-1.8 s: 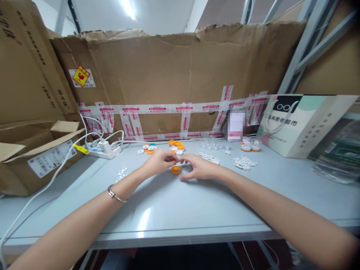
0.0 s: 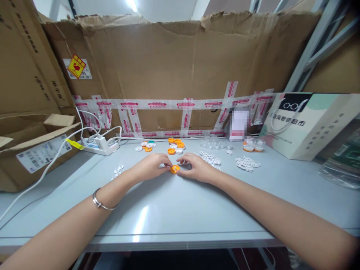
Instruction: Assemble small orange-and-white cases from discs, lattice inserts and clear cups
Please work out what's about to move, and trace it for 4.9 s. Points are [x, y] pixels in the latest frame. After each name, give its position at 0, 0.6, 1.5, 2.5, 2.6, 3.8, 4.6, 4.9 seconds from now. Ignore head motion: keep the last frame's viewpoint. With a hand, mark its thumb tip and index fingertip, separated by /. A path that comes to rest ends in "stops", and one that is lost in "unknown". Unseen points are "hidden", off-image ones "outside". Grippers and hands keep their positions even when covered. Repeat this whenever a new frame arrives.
left hand: [170, 168]/[173, 170] [172, 169]/[175, 168] [171, 169]/[175, 170] [171, 170]/[175, 171] [171, 170]/[175, 171] [142, 159]/[144, 161] [139, 165]/[143, 165] [136, 165]/[143, 165]
right hand: [177, 172]/[176, 164] [176, 170]/[175, 168] [176, 170]/[175, 168] [177, 171]/[174, 172] [177, 171]/[174, 172] [176, 173]/[176, 166] [177, 177]/[174, 169] [177, 177]/[173, 169]

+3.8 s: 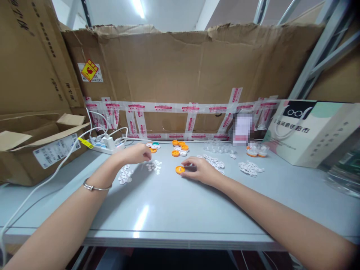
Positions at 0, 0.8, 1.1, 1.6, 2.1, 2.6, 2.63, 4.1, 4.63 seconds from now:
small white gear: hidden hidden hidden [147, 185] hidden hidden hidden [179, 173] [179, 173]
left hand: [149, 159]/[150, 161] [146, 165]/[150, 166] [143, 165]/[149, 165] [148, 163]/[153, 166] [146, 189]/[148, 184] [162, 167]/[167, 167] [165, 166]/[169, 165] [179, 171]/[180, 168] [173, 173]/[180, 176]

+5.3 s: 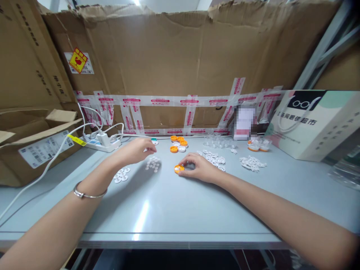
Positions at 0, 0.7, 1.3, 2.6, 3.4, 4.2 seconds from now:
left hand: [154, 152]/[157, 155] [150, 170]/[147, 170] [177, 152]/[182, 153] [175, 186]/[183, 170] [174, 186]/[183, 170] [175, 182]/[183, 172]
right hand: [179, 174]/[179, 168] [184, 155]/[182, 154] [183, 153]/[180, 150] [185, 166]/[181, 166] [186, 166]/[181, 165] [186, 169]/[182, 164]

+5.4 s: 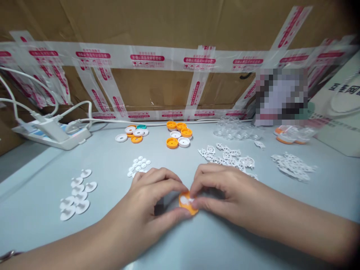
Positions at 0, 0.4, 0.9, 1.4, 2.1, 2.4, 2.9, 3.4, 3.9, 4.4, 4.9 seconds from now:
orange disc case base: [188, 203] [189, 206] [189, 205] [188, 200] [184, 200] [183, 201] [183, 200] [180, 204] [182, 205] [182, 206] [185, 206]
white round cap: [184, 142] [184, 142] [184, 142] [184, 142] [185, 151] [202, 153] [193, 187] [185, 202] [185, 200] stops
left hand: [191, 212]/[193, 198] [189, 214]/[190, 200] [186, 208]/[191, 198] [182, 204]/[191, 203] [182, 208]/[190, 186] [182, 210]/[187, 183] [183, 208]/[181, 167] [183, 209]/[183, 168] [180, 211]/[185, 172] [181, 210]/[183, 176] [170, 206]/[182, 174]
right hand: [192, 200]/[190, 202] [198, 198]/[197, 204] [196, 205]/[194, 204] [194, 171]/[195, 174] [189, 154]/[190, 153] [210, 148]/[201, 151] [198, 197]/[187, 177] [190, 213]/[180, 199] [188, 213]/[181, 201] [186, 212]/[176, 201] [192, 209]/[176, 192]

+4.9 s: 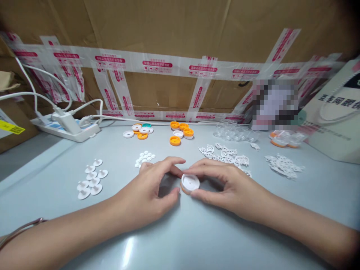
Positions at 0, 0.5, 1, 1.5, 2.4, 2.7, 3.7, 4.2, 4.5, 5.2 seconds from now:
left hand: [175, 189]/[186, 163] [189, 193]/[200, 183] [188, 187]/[193, 192] [187, 188]/[188, 189] [185, 188]/[191, 177] [184, 189]/[193, 171] [186, 187]/[189, 174] [183, 182]/[189, 170] [178, 184]/[185, 168] [175, 188]/[186, 173]
right hand: [194, 191]/[180, 177] [196, 196]/[191, 177] [194, 190]/[191, 180] [192, 192]/[187, 181] [191, 193]/[186, 181] [191, 193]/[186, 181] [192, 193]/[185, 180] [199, 176]/[192, 160] [280, 119]/[273, 126] [264, 146]/[265, 152]

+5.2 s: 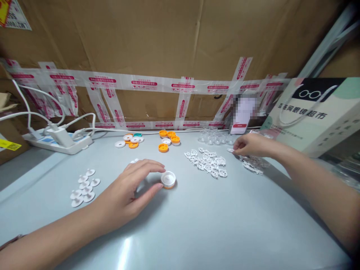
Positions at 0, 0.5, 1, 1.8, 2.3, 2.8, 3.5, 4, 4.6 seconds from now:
white lattice insert: [231, 151] [174, 157] [162, 171] [158, 168] [174, 195] [166, 177] [165, 175] [174, 164] [174, 169]
white lattice insert: hidden hidden hidden [192, 150] [176, 175] [173, 173] [170, 171] [180, 160] [179, 167]
left hand: [157, 186]/[166, 173] [160, 178]/[161, 154] [160, 179]/[162, 161] [157, 177]/[159, 159] [169, 202]/[180, 186] [166, 186]/[168, 170] [168, 183]/[170, 165] [175, 175]/[180, 152] [176, 177]/[180, 162]
right hand: [234, 147]/[236, 152] [176, 162]/[174, 162] [171, 166]/[167, 161] [191, 147]/[198, 148] [173, 173]/[181, 170] [174, 170]/[170, 161] [171, 171]/[171, 161] [181, 159]/[181, 151] [182, 167]/[176, 165]

